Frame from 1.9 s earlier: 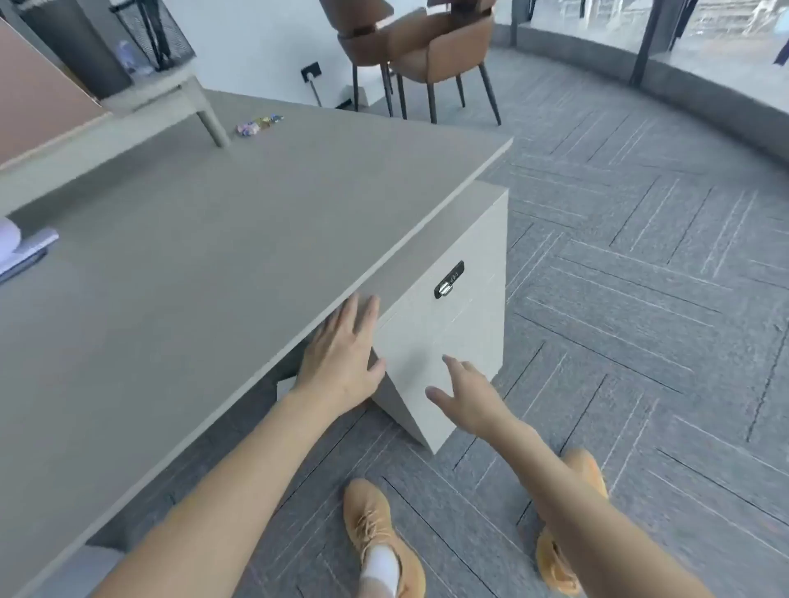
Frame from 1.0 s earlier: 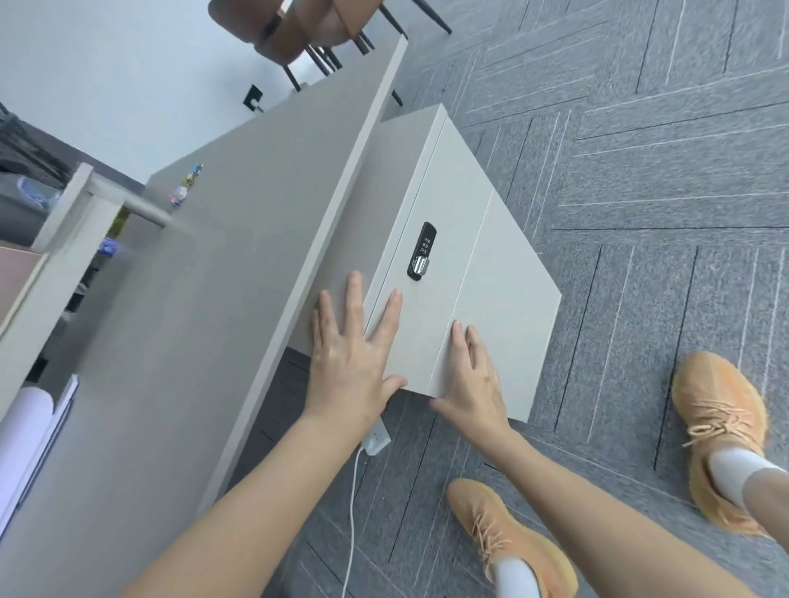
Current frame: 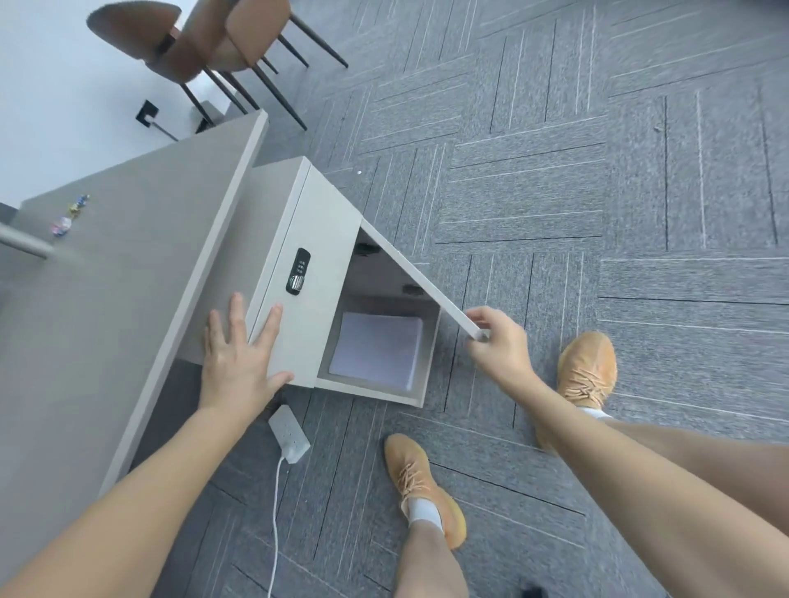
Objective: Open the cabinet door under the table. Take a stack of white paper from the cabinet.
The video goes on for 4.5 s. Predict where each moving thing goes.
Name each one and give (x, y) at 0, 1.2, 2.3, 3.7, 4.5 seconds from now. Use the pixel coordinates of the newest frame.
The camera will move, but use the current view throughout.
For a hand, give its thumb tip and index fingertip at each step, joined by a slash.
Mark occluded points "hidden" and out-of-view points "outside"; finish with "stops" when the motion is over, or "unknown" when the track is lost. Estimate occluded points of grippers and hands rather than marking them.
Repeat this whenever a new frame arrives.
light grey cabinet door: (423, 282) (452, 251) (355, 252) stops
stack of white paper: (376, 350) (376, 350) (374, 341) (402, 345) (421, 352)
left hand: (287, 383)/(271, 312) (286, 382)/(271, 313) (406, 362)/(403, 376) (426, 370)/(433, 380) (425, 367)/(425, 369)
right hand: (473, 344)/(463, 322) (480, 287)/(503, 252) (410, 331)/(418, 321) (440, 323)/(444, 316) (434, 328)/(447, 329)

